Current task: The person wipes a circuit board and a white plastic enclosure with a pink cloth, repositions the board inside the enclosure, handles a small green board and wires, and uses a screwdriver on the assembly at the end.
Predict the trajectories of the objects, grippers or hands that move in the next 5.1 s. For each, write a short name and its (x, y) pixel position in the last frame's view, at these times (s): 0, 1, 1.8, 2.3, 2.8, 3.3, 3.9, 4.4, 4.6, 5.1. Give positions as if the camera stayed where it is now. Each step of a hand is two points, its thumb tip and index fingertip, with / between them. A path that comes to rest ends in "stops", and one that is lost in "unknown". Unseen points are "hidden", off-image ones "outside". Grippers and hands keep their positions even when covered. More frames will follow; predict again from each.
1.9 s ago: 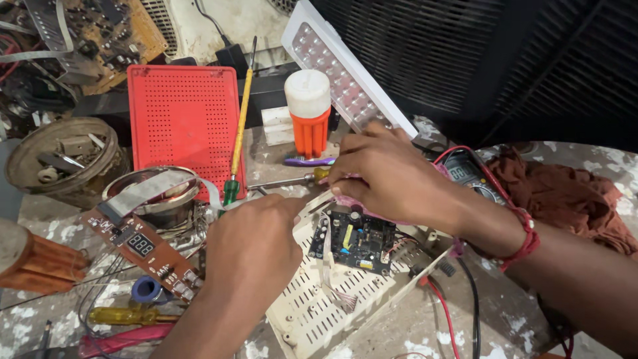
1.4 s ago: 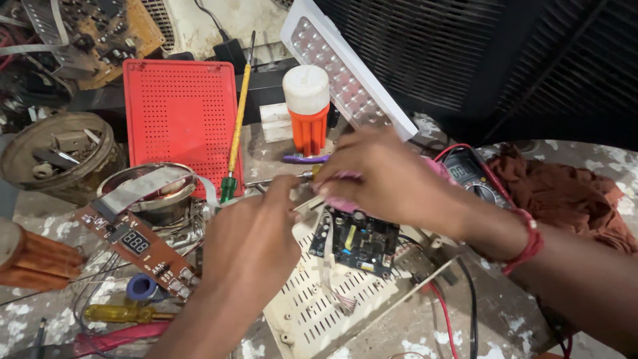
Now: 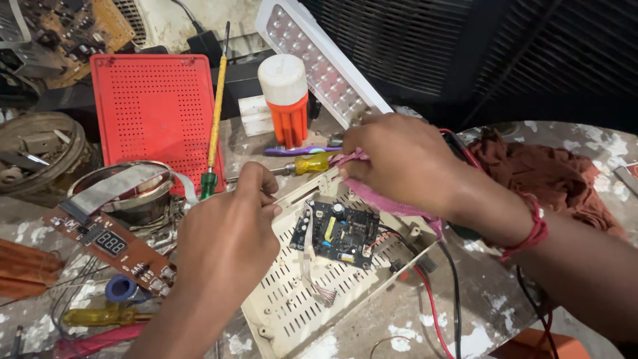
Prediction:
pink cloth: (379, 196) (334, 168) (373, 184) (373, 179) (352, 167) (355, 153) (366, 169) (420, 173) (435, 174) (547, 125)
white slotted plastic enclosure: (329, 267) (329, 270) (331, 266) (328, 264) (331, 266) (327, 261) (326, 252) (328, 254) (327, 253) (325, 249)
left hand: (270, 210)/(267, 185) (269, 217)/(270, 193) (265, 220)/(280, 195) (259, 217)/(277, 196) (257, 222)/(279, 206) (254, 217)/(274, 201) (259, 212)/(274, 199) (265, 216)/(272, 188) (259, 215)/(270, 184) (257, 210)/(269, 190)
right hand: (348, 170)/(351, 155) (340, 182)/(348, 159) (367, 194)/(354, 139) (362, 159)/(371, 157) (360, 187)/(369, 148) (359, 163)/(358, 157) (373, 185)/(373, 148) (397, 142)/(410, 125) (419, 145)/(434, 111) (588, 38)/(636, 0)

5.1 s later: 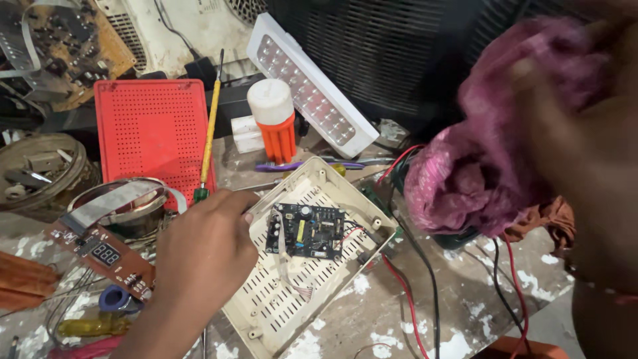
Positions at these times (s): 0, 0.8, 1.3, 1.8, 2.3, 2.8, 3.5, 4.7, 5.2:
pink cloth: (493, 140) (500, 174) (518, 189) stops
white slotted plastic enclosure: (304, 257) (339, 249) (353, 249) (339, 248) (330, 237) (261, 265) (326, 261) (324, 258) (328, 248)
black circuit board: (306, 230) (335, 226) (348, 223) (332, 218) (328, 206) (248, 240) (303, 238) (287, 248) (296, 227)
small green circuit board: (379, 204) (379, 204) (379, 204) (379, 204) (379, 204) (379, 204) (403, 175) (254, 211) (208, 246)
left hand: (240, 221)/(252, 202) (265, 226)/(276, 202) (276, 224)/(282, 200) (263, 224)/(269, 201) (268, 212)/(264, 190) (190, 255)/(181, 234) (266, 253)/(246, 229) (224, 220)/(224, 205) (196, 249)/(193, 217)
right hand: (521, 66)/(557, 34) (526, 187)/(545, 157) (423, 210)/(438, 172) (377, 178)/(358, 162) (368, 159)/(354, 146) (360, 196)/(352, 168) (391, 193)/(398, 143) (264, 234)/(272, 160) (289, 176)/(290, 155)

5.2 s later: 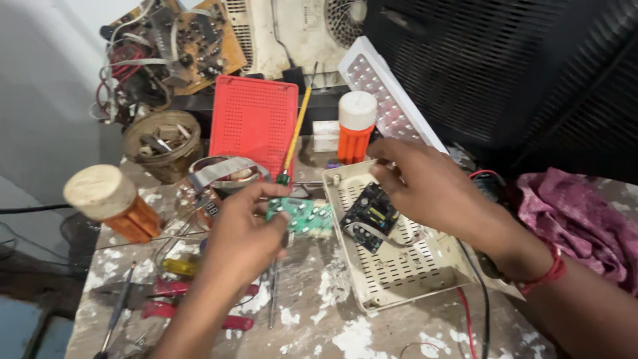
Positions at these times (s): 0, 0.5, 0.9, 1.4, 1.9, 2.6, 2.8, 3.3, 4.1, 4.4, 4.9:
pink cloth: (578, 224) (578, 224) (578, 224) (578, 224) (578, 224) (542, 191) (536, 189) (563, 206) (498, 191) (494, 189) (483, 183)
white slotted plastic enclosure: (397, 239) (408, 240) (413, 260) (413, 258) (411, 257) (410, 259) (409, 262) (411, 263) stops
black circuit board: (371, 216) (387, 217) (388, 240) (385, 239) (385, 239) (378, 243) (379, 247) (386, 244) stops
small green circuit board: (302, 215) (316, 235) (339, 255) (339, 255) (339, 255) (339, 255) (339, 255) (339, 255) (339, 255) hidden hidden
left hand: (286, 218)/(285, 193) (289, 226)/(301, 193) (296, 225)/(313, 194) (316, 222)/(317, 203) (343, 209)/(332, 191) (359, 199)/(360, 191) (361, 202)/(367, 192) (380, 229)/(393, 206) (345, 208)/(363, 197) (345, 208)/(362, 199) (346, 211)/(359, 204)
right hand: (374, 172)/(375, 156) (433, 183)/(426, 159) (422, 188)/(410, 165) (413, 212)/(416, 198) (404, 222)/(403, 210) (524, 201)/(541, 187) (530, 206)/(546, 197) (459, 178)/(471, 169) (409, 204)/(383, 191) (409, 208)/(382, 196) (414, 203)/(378, 200)

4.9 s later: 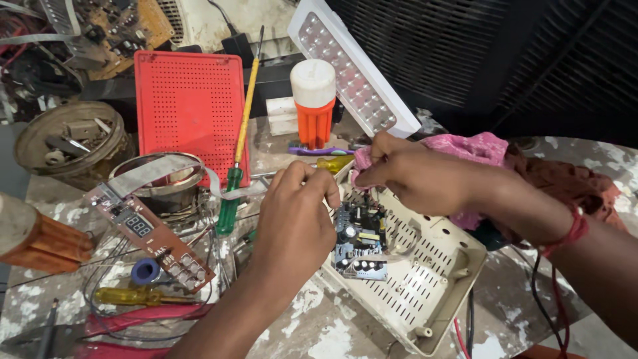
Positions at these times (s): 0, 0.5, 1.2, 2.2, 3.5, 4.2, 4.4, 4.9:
pink cloth: (464, 155) (471, 162) (465, 165) (479, 168) (474, 161) (474, 156) (470, 154) (474, 163)
white slotted plastic enclosure: (399, 259) (400, 263) (398, 261) (407, 257) (407, 257) (408, 248) (410, 250) (408, 257)
right hand: (392, 187)/(351, 187) (390, 200)/(345, 196) (388, 203)/(346, 192) (396, 195)/(360, 181) (392, 196)/(353, 192) (392, 189)/(360, 176) (387, 187)/(359, 181) (383, 197)/(355, 190)

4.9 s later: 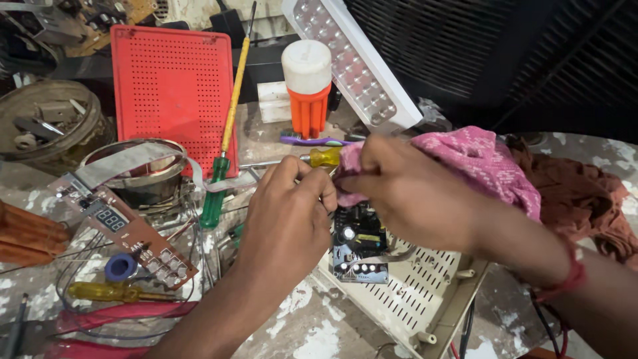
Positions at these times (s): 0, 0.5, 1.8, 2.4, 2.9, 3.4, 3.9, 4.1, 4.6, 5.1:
pink cloth: (477, 165) (470, 162) (472, 168) (476, 171) (520, 183) (534, 175) stops
white slotted plastic enclosure: (399, 264) (397, 263) (397, 269) (393, 268) (391, 259) (382, 254) (388, 252) (389, 253) (391, 251) (396, 247)
black circuit board: (360, 240) (360, 240) (360, 240) (360, 240) (360, 240) (360, 240) (363, 240) (357, 222) (387, 172) (394, 165)
left hand: (314, 207)/(324, 201) (312, 204)/(323, 202) (311, 210)/(320, 204) (310, 199)/(313, 178) (310, 200)/(313, 188) (301, 192)/(312, 176) (306, 192)/(321, 176) (303, 196)/(320, 175) (301, 198)/(316, 179) (303, 194)/(309, 150)
right hand: (376, 198)/(346, 188) (379, 202)/(341, 193) (390, 208)/(337, 199) (389, 213)/(340, 207) (578, 136)/(545, 109) (411, 238)/(403, 202) (392, 252)/(380, 232) (375, 237)/(368, 215) (404, 169)/(392, 168) (411, 157)/(397, 159)

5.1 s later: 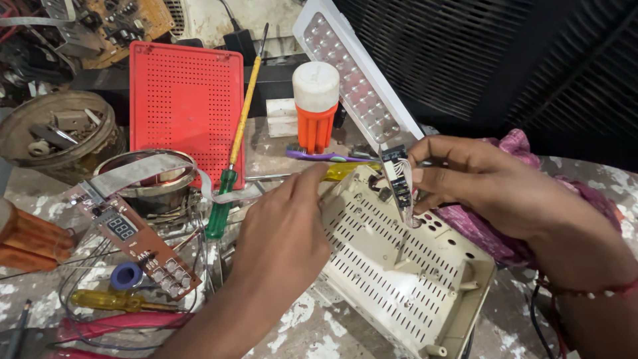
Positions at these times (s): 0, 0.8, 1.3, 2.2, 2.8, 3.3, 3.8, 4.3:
white slotted plastic enclosure: (399, 264) (406, 282) (411, 261) (318, 238) stops
black circuit board: (399, 183) (369, 218) (356, 240) (357, 235) (354, 245) (318, 238) stops
red-handled pliers: (80, 341) (80, 341) (80, 341) (80, 341) (80, 341) (80, 341) (67, 340) (54, 332)
left hand: (309, 209)/(317, 166) (296, 258)/(285, 201) (306, 265)/(288, 225) (230, 217)/(207, 190) outside outside outside outside
right hand: (416, 177)/(402, 178) (393, 220)/(382, 209) (375, 253)/(363, 229) (375, 252)/(364, 227) (353, 257)/(343, 221) (166, 351)/(170, 325) outside/(141, 334) (121, 341)/(140, 321)

